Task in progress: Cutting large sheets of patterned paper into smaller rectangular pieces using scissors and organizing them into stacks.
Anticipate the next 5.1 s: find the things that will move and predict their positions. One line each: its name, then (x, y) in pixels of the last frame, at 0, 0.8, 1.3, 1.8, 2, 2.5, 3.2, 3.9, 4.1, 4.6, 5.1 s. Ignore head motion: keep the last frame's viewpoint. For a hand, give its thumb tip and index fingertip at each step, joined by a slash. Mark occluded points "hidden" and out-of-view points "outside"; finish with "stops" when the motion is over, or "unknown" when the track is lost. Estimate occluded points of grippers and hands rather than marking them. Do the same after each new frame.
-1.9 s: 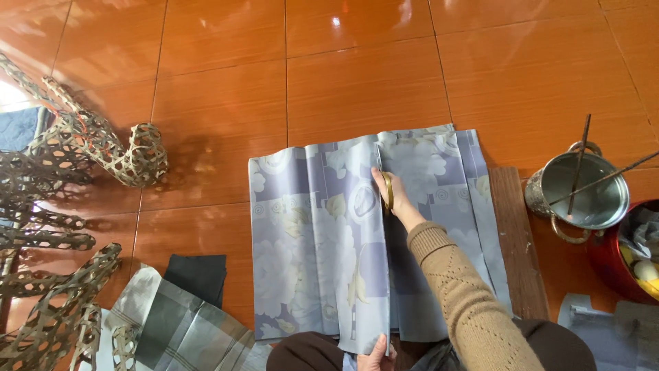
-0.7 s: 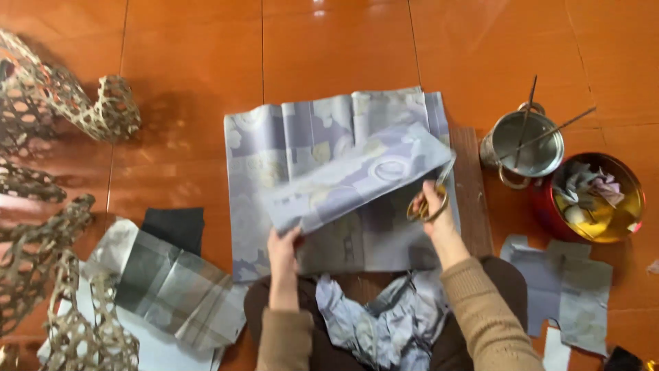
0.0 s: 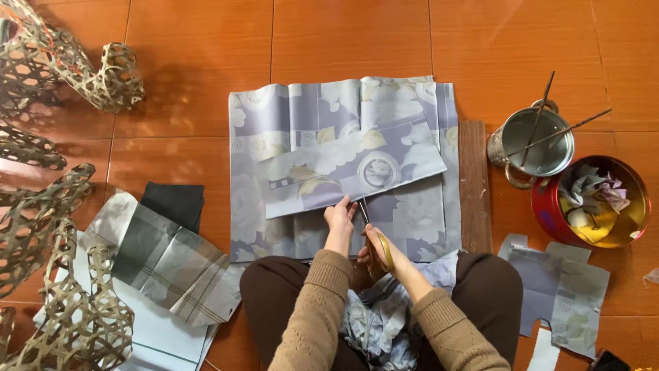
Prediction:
gold-handled scissors: (373, 237) (365, 224) (362, 216) (353, 208) (350, 199) (345, 193) (477, 180) (477, 195) stops
narrow cut piece of floral paper: (352, 172) (356, 185) (353, 185) (345, 190) (338, 192) (319, 196) (379, 175) (384, 173) (384, 170) (421, 182) outside
left hand: (348, 194)/(340, 201) (350, 209)/(340, 215) (347, 208)/(339, 216) (345, 210)/(338, 220) (344, 214)/(338, 223) (340, 216)/(334, 225) (414, 194)/(407, 198) (341, 196)/(334, 206) (367, 195)/(349, 191) (398, 212)/(386, 204) (369, 231)/(368, 229)
right hand: (368, 223)/(361, 235) (357, 217)/(357, 223) (352, 205)/(350, 218) (342, 200)/(344, 209) (340, 187)/(338, 197) (334, 179)/(337, 189) (454, 192)/(466, 185) (421, 177)/(426, 169) (421, 174)/(431, 167) (430, 195)/(417, 211) outside

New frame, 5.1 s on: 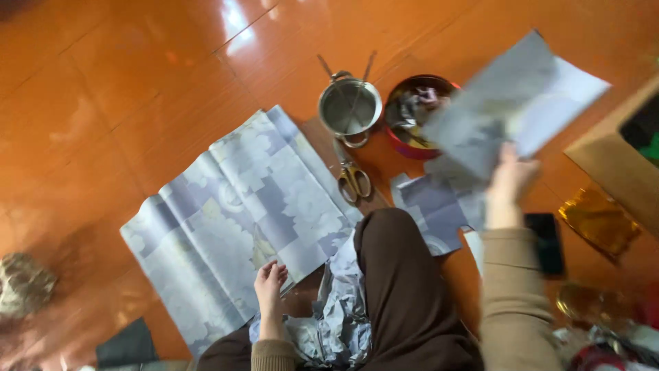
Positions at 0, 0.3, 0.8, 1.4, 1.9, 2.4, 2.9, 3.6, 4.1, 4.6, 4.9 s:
narrow cut piece of floral paper: (510, 108) (526, 155) (511, 153) stops
wide floral paper strip: (280, 185) (280, 185) (280, 185) (267, 178) (281, 187) (246, 209) outside outside outside stops
left hand: (275, 264)/(277, 261) (270, 254)/(265, 251) (290, 243)/(271, 248) (291, 228)/(287, 223) (284, 229)/(265, 224) (263, 237)/(261, 222) outside outside (192, 313)/(172, 328) (186, 304)/(179, 306) (213, 271)/(211, 266)
right hand: (505, 146)/(514, 154) (542, 166)/(567, 168) (330, 214)/(326, 203) (327, 203)/(331, 184) (334, 196)/(332, 188) (331, 191)/(335, 178) (338, 187)/(339, 173) (331, 198)/(340, 185) (323, 203)/(337, 189) (319, 210)/(328, 203) (315, 212)/(326, 204)

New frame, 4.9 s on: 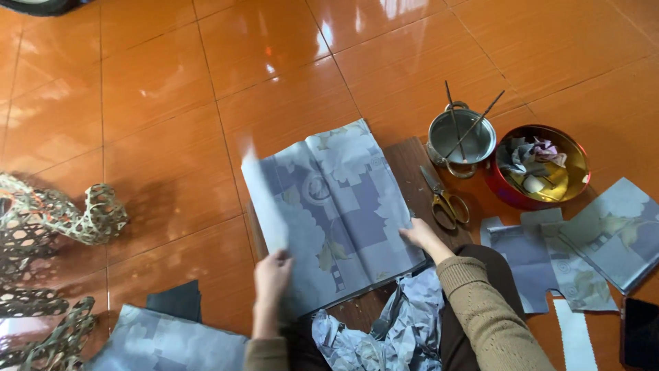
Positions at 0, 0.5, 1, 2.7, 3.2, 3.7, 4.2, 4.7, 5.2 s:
large floral paper sheet: (324, 216) (327, 219) (302, 229) outside outside outside hidden hidden hidden
stack of small floral paper rectangles: hidden hidden (373, 229) (373, 229) (373, 229) (373, 229) (350, 229) (347, 239) (339, 243)
left hand: (292, 259)/(288, 254) (286, 271)/(277, 270) (299, 268)/(287, 265) unknown
right hand: (395, 231)/(404, 226) (385, 231)/(391, 221) (299, 321)/(299, 288) outside outside (478, 248)/(474, 240) (389, 232)/(392, 226) (381, 247)/(386, 239) (372, 250)/(366, 241)

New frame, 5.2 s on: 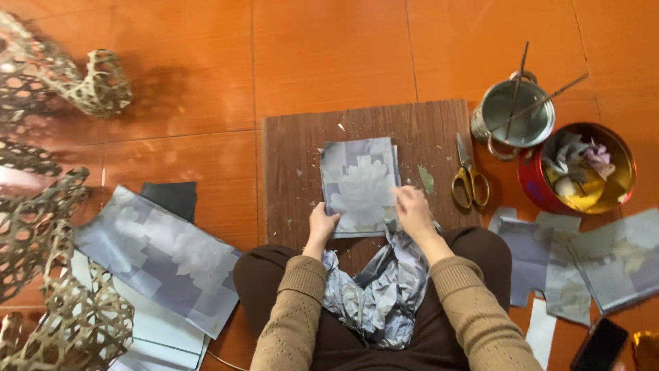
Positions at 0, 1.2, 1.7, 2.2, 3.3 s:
woven bamboo animal frame: (72, 325) outside outside outside (269, 148)
left hand: (340, 215)/(331, 207) outside outside outside (246, 189)/(235, 175)

